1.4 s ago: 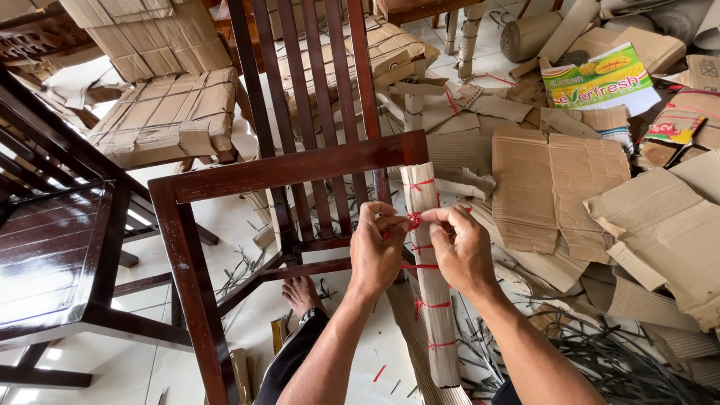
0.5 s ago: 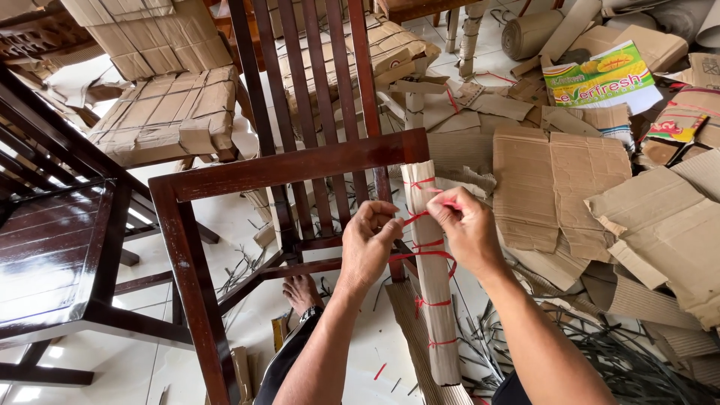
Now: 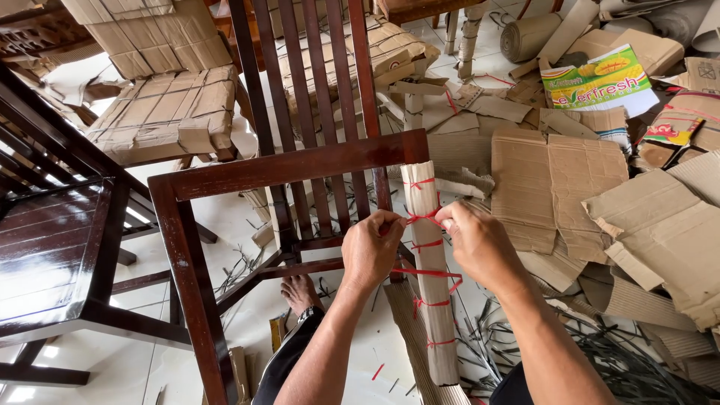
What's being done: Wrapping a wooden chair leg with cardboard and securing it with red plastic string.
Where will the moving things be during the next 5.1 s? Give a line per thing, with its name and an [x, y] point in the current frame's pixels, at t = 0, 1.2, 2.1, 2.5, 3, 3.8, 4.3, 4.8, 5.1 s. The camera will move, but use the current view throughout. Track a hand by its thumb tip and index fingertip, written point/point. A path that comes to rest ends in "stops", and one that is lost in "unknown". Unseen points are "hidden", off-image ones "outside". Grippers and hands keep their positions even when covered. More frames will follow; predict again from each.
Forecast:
red plastic string: [419, 219] [409, 220] [388, 247] [393, 294] [400, 280] [399, 297] [408, 293] stops
left hand: [400, 222]/[403, 226] [394, 226]/[397, 228] [397, 228]/[400, 228] [413, 214]/[410, 227] [409, 219]/[410, 226] [414, 227]/[414, 225] [411, 220]/[412, 218] [405, 218]/[394, 206] [407, 224]/[397, 207]
right hand: [450, 222]/[439, 220] [444, 222]/[430, 216] [441, 219]/[426, 211] [440, 218]/[426, 210] [443, 221]/[428, 212] [423, 232]/[412, 218] [432, 260]/[407, 211] [425, 230]/[410, 212] [416, 223]/[413, 210]

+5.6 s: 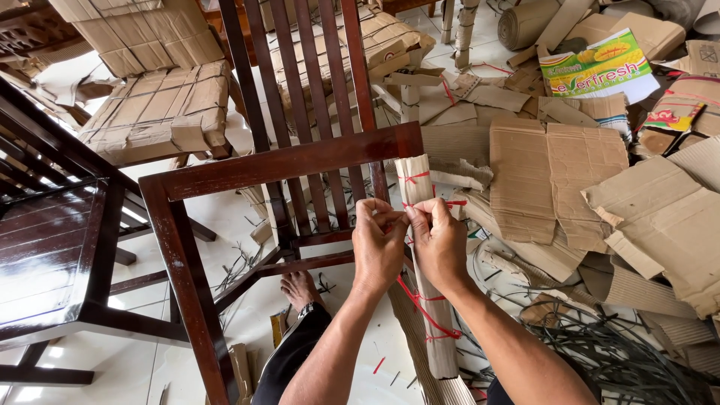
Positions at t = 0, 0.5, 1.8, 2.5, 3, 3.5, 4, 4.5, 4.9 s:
red plastic string: [409, 292] [410, 294] [389, 303] [345, 316] [390, 301] [370, 318] [412, 257] [408, 313] [401, 301]
red-handled scissors: hidden hidden outside hidden hidden outside [482, 277] [490, 281] [461, 298]
left hand: [406, 218]/[390, 207] [408, 214]/[391, 209] [390, 230]/[395, 239] [327, 239]/[313, 210] [401, 237]/[388, 209] [392, 238]/[395, 239] [440, 264]/[431, 279] [438, 259]/[440, 256] [397, 226]/[395, 241]
right hand: [412, 207]/[416, 212] [428, 199]/[426, 207] [464, 383]/[470, 393] unknown

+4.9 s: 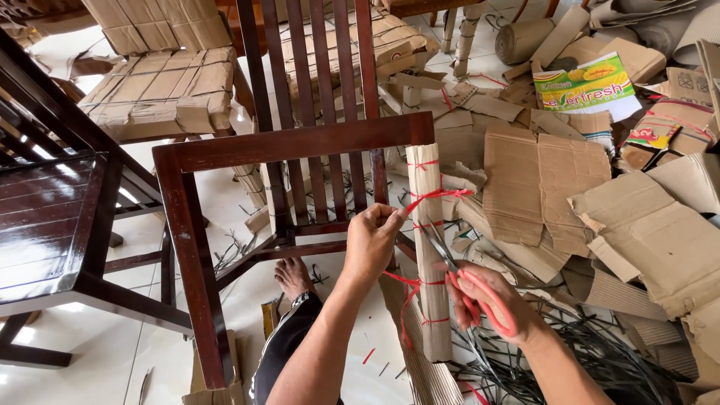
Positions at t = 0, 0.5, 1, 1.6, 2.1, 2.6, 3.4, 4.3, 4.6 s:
red plastic string: [405, 281] [398, 281] [356, 260] [353, 304] [367, 323] [436, 315] [430, 317] [457, 284] [436, 327]
red-handled scissors: [464, 279] [445, 232] [429, 320] outside outside stops
left hand: [404, 211]/[401, 225] [405, 215]/[404, 221] [340, 193]/[346, 201] [361, 225]/[362, 230] [395, 257]/[400, 262] [465, 279]/[461, 277] [457, 280]/[445, 281] [460, 301]/[448, 298] [455, 291]/[452, 293]
right hand: [460, 280]/[454, 297] [441, 233]/[438, 249] [423, 332]/[409, 339] outside outside [450, 305]/[444, 303] [465, 273]/[454, 269] [462, 279]/[458, 280] [467, 275]/[455, 276]

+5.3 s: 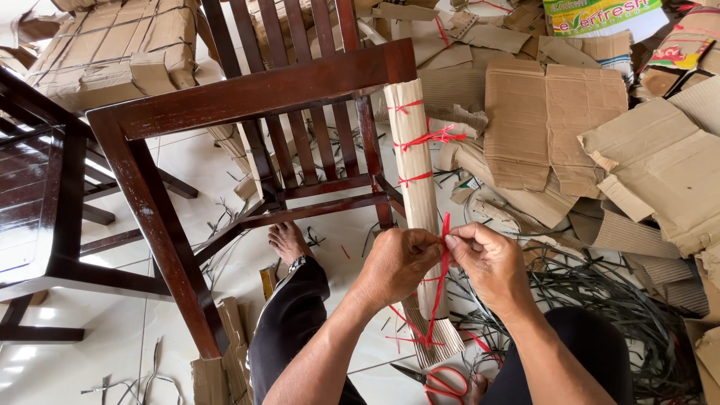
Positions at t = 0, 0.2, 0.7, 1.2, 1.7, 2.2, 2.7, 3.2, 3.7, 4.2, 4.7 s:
red plastic string: [438, 295] [437, 293] [448, 283] [451, 244] [442, 214] [456, 255] [446, 207] [407, 255] [413, 226] [342, 289] [419, 225]
left hand: [438, 251]/[440, 251] [441, 242]/[437, 244] [432, 239]/[428, 241] [366, 206]/[365, 221] [415, 197]/[419, 213] [397, 190]/[404, 197] [379, 194]/[390, 209] [388, 203]/[400, 213] [395, 210]/[403, 219] [413, 219]/[413, 215] [412, 226]/[418, 228]
right hand: [451, 241]/[447, 238] [451, 243]/[442, 237] [464, 240]/[456, 237] [562, 213]/[558, 202] [480, 216]/[464, 218] [453, 203]/[449, 200] [460, 213]/[456, 225] [382, 283]/[384, 304] [421, 276]/[418, 281] [415, 214]/[412, 214] [425, 228]/[421, 238]

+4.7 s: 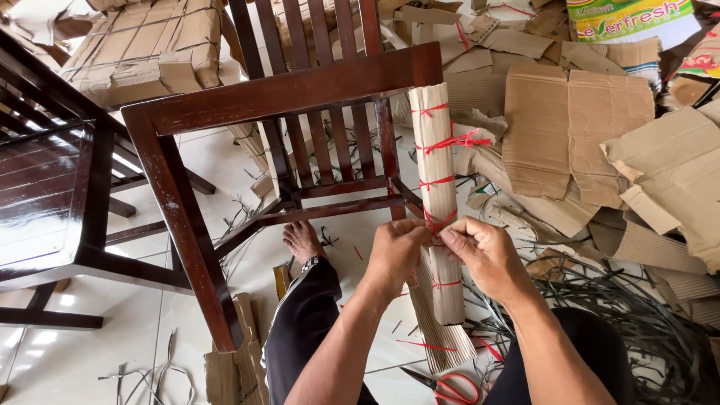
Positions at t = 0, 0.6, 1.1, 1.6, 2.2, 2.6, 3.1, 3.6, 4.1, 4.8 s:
red plastic string: [436, 228] [438, 225] [437, 219] [439, 225] [347, 257] [349, 255] [340, 253] [344, 251] [344, 253] [351, 258]
left hand: [429, 229]/[434, 231] [434, 219]/[438, 220] [427, 219]/[411, 202] [438, 224]/[426, 204] [416, 227]/[419, 227] [417, 222]/[422, 222] [424, 234]/[425, 234] [419, 228]/[421, 230] [413, 223]/[419, 216] [422, 231]/[423, 214]
right hand: [443, 232]/[439, 242] [461, 224]/[446, 220] [458, 224]/[444, 216] [450, 218]/[449, 219] [477, 194]/[474, 200] [458, 211]/[453, 222] [461, 216]/[455, 219] [445, 238]/[432, 225] [441, 242]/[436, 215] [437, 217]/[437, 220]

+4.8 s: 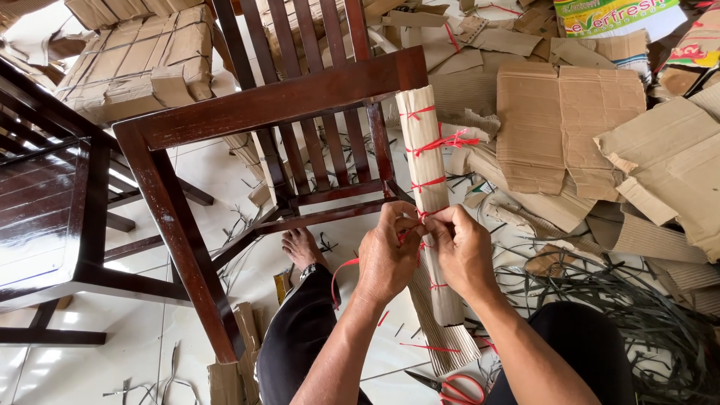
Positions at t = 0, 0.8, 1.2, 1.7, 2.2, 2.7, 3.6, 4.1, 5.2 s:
red plastic string: [347, 263] [340, 275] [419, 219] [341, 271] [340, 265] [334, 267] [325, 264] [326, 265] [377, 255]
red-handled scissors: [449, 388] [449, 388] [449, 388] [445, 391] [430, 379] [420, 384] [446, 267] [444, 262] [453, 398]
left hand: [415, 233]/[415, 216] [402, 224]/[413, 221] [421, 226]/[418, 233] [415, 229]/[408, 225] [409, 224]/[409, 227] [405, 227]/[405, 232] [405, 229]/[407, 230] [405, 232]/[408, 232] [393, 226]/[405, 232]
right hand: [430, 218]/[430, 221] [450, 223]/[449, 231] [415, 281]/[411, 287] [472, 401]/[459, 386] [455, 385]/[434, 364] [436, 400]/[433, 390] [446, 280]/[439, 273] [438, 270]/[437, 260] [396, 336]/[404, 329]

